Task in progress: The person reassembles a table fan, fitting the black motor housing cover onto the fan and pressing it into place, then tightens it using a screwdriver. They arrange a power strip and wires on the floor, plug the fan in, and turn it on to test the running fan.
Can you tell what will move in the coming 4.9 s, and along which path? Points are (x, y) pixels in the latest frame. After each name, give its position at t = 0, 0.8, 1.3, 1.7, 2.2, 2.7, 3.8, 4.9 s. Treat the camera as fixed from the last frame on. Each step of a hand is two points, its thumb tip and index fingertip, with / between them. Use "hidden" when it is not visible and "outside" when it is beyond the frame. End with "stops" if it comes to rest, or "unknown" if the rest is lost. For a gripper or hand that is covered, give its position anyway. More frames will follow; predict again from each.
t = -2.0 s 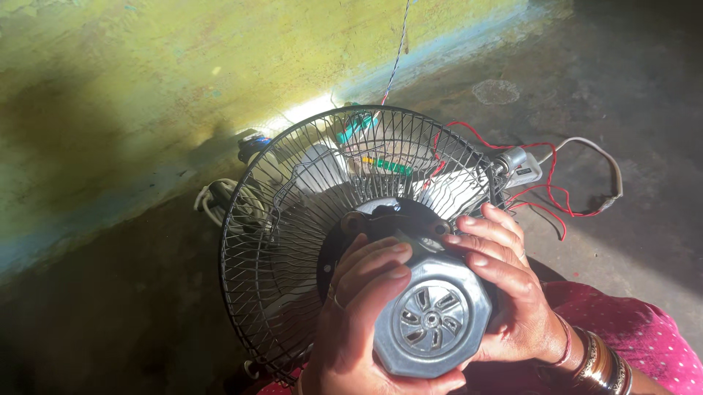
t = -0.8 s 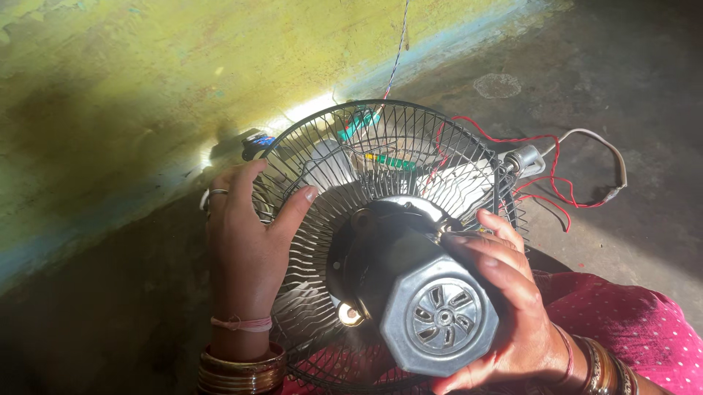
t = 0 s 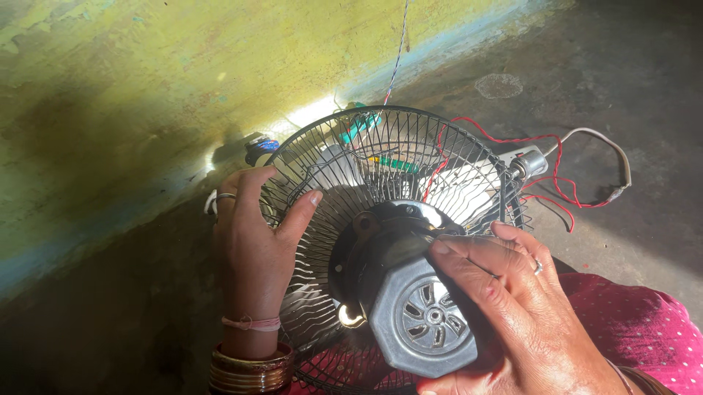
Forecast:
table fan with black wire cage: (390, 241) (387, 281) (377, 285) (399, 268) (412, 249) (398, 250) (412, 255) (417, 262)
black octagonal motor housing cover: (420, 302) (394, 324) (381, 321) (428, 294) (438, 292) (421, 301) (459, 299) (441, 301)
left hand: (316, 196)/(271, 173) (314, 205)/(264, 175) (318, 197)/(251, 170) (312, 197)/(279, 180) (318, 196)/(284, 179) (320, 201)/(273, 185) (315, 195)/(270, 177) (324, 198)/(281, 188)
right hand: (426, 392)/(448, 260) outside/(354, 293) outside/(379, 300) (438, 394)/(479, 230) (439, 390)/(479, 242) outside/(412, 242) (565, 327)/(448, 215) (431, 384)/(470, 264)

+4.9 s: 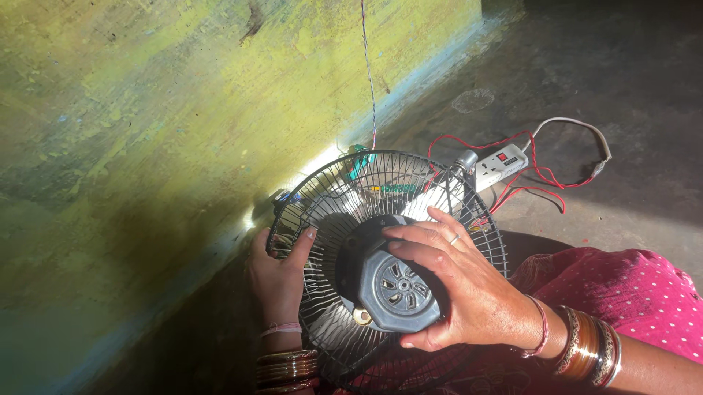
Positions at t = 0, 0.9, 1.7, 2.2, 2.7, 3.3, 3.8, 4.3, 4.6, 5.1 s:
table fan with black wire cage: (384, 261) (368, 245) (380, 247) (381, 245) (374, 253) (376, 255) (377, 255) (376, 255) (372, 247) (357, 245)
black octagonal motor housing cover: (391, 281) (401, 269) (402, 270) (401, 269) (399, 274) (389, 284) (391, 284) (391, 280) (397, 271) (372, 271)
left hand: (311, 231)/(281, 232) (306, 228)/(259, 229) (313, 228)/(262, 227) (329, 239)/(266, 207) (393, 328)/(360, 242) (385, 342)/(364, 243) (391, 324)/(366, 237) (396, 312)/(368, 239) (386, 304)/(361, 236) (368, 305)/(349, 230)
right hand: (404, 346)/(396, 249) (425, 342)/(429, 209) (410, 331)/(409, 229) (412, 328)/(408, 224) (410, 331)/(407, 224) (399, 342)/(399, 236) (401, 339)/(399, 235) (396, 336)/(401, 228) (478, 215)/(476, 152) (510, 175)/(506, 180)

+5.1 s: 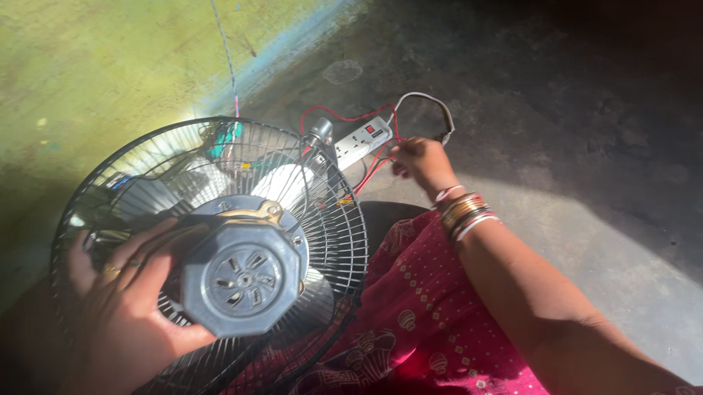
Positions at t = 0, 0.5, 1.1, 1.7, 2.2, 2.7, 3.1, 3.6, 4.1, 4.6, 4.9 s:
table fan with black wire cage: (211, 247) (181, 272) (152, 277) (129, 301) (113, 339) (114, 338) (104, 337) (107, 332) (114, 319) (121, 296) (110, 326)
black octagonal motor housing cover: (233, 276) (186, 326) (178, 323) (184, 301) (176, 319) (178, 316) (180, 317) (178, 305) (183, 304) (181, 296) (178, 305)
yellow-handled screwdriver: (338, 202) (338, 202) (338, 202) (338, 202) (338, 202) (338, 202) (338, 202) (338, 202) (338, 202) (344, 198) (307, 154)
small metal screw: hidden hidden hidden (314, 166) (182, 329) (188, 315) (192, 306) (196, 296) stops
left hand: (231, 317)/(195, 230) (161, 335)/(137, 276) (156, 356)/(117, 282) (187, 355)/(117, 275) (185, 376)/(113, 290) (186, 369)/(118, 288) (188, 369)/(123, 285) (180, 363)/(118, 281) (190, 362)/(127, 287) (177, 354)/(120, 276) (183, 362)/(116, 285)
right hand: (394, 149)/(391, 155) (309, 232)/(294, 253) (343, 184)/(339, 183) (317, 169)/(319, 162) (201, 328)/(187, 316) (172, 330)/(175, 316) (175, 322)/(182, 299) (212, 271)/(188, 270) (361, 224)/(356, 221) (357, 186)/(360, 188) (345, 163)/(337, 147)

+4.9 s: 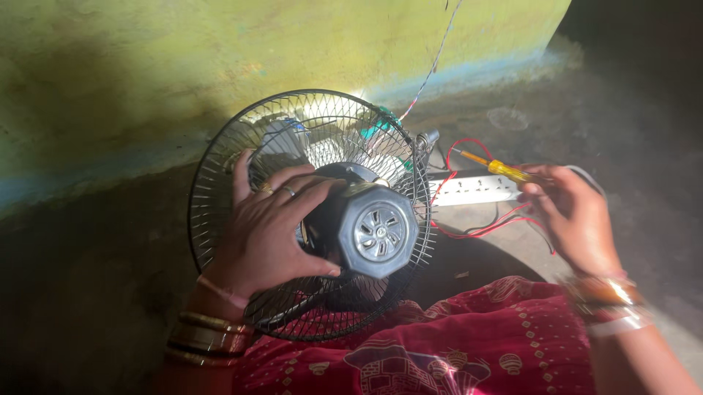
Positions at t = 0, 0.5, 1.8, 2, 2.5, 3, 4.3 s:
table fan with black wire cage: (311, 214) (305, 232) stops
yellow-handled screwdriver: (499, 168) (449, 244) (433, 244) (444, 241) (432, 251) (431, 234) (430, 234)
right hand: (532, 193)/(530, 176) (519, 274)/(498, 250) (510, 274)/(489, 245) (479, 261)/(500, 229) (460, 279)/(489, 247) (471, 247)/(474, 224) (458, 256)/(476, 224)

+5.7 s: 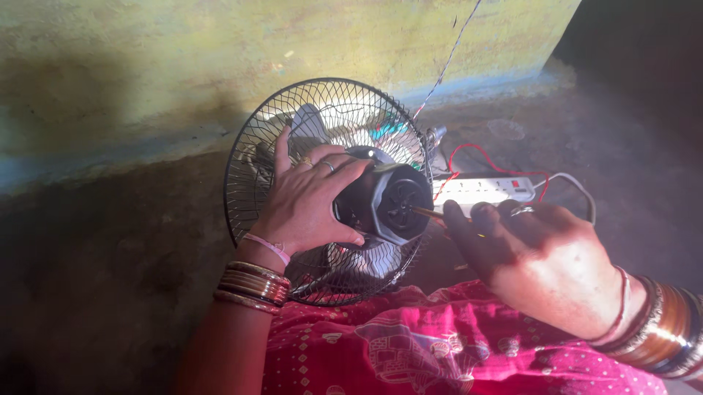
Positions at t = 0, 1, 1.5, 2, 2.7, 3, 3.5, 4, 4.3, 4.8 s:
table fan with black wire cage: (327, 192) (330, 172) (331, 173) (331, 176) (323, 178) (330, 178) (371, 176) (365, 184) (361, 186) (354, 189)
black octagonal motor housing cover: (384, 203) (391, 204) (393, 203) (392, 205) (385, 208) (389, 208) (417, 213) (405, 216) (402, 224) (399, 224)
yellow-handled screwdriver: (437, 216) (451, 223) (461, 227) (460, 231) (442, 230) (450, 225) (475, 234) (513, 263) stops
left hand: (361, 244)/(367, 164) (365, 242)/(379, 165) (366, 244)/(380, 166) (365, 246)/(378, 168) (360, 246)/(374, 172) (365, 244)/(382, 171) (321, 142)/(309, 118) (319, 121)/(278, 103) (313, 123)/(275, 116) (313, 120)/(275, 119)
right hand: (477, 240)/(453, 207) (482, 261)/(457, 228) (491, 256)/(457, 229) (482, 267)/(460, 240) (481, 257)/(487, 246) (456, 246)/(454, 226) (476, 241)/(477, 234) (407, 279)/(407, 208) (415, 279)/(407, 205) (434, 262)/(399, 220)

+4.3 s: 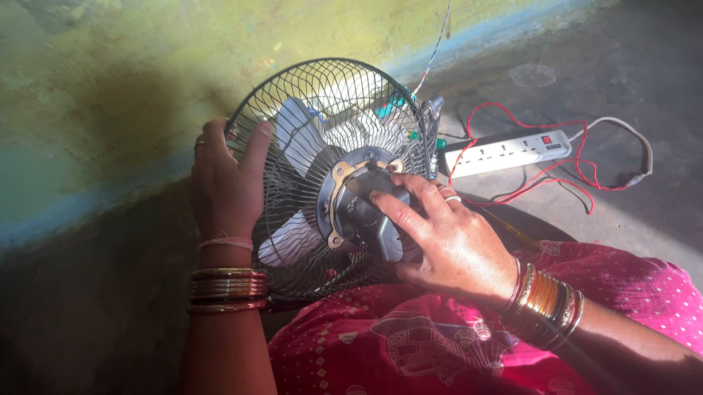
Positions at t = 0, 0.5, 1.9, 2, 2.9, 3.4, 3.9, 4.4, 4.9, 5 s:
table fan with black wire cage: (330, 181) (331, 183) (328, 185) (327, 181) (324, 158) (317, 146) (332, 147) (345, 145) (356, 168) (356, 167)
black octagonal motor housing cover: (379, 214) (374, 216) (378, 212) (380, 208) (377, 190) (367, 214) (302, 212) (354, 213) hidden hidden
left hand: (267, 126)/(233, 125) (269, 122)/(236, 128) (256, 122)/(221, 122) (257, 131)/(225, 123) (249, 182)/(200, 177) (239, 191)/(187, 168) (215, 125)/(206, 117) (258, 222)/(268, 225) (326, 244)/(324, 253) (324, 242)/(323, 254)
right hand: (404, 269)/(378, 194) (423, 248)/(368, 213) (403, 272)/(374, 205) (417, 266)/(409, 188) (464, 174)/(453, 167) (437, 109)/(437, 92) (453, 193)/(455, 175) (466, 143)/(463, 136) (466, 143)/(464, 120) (464, 144)/(463, 118)

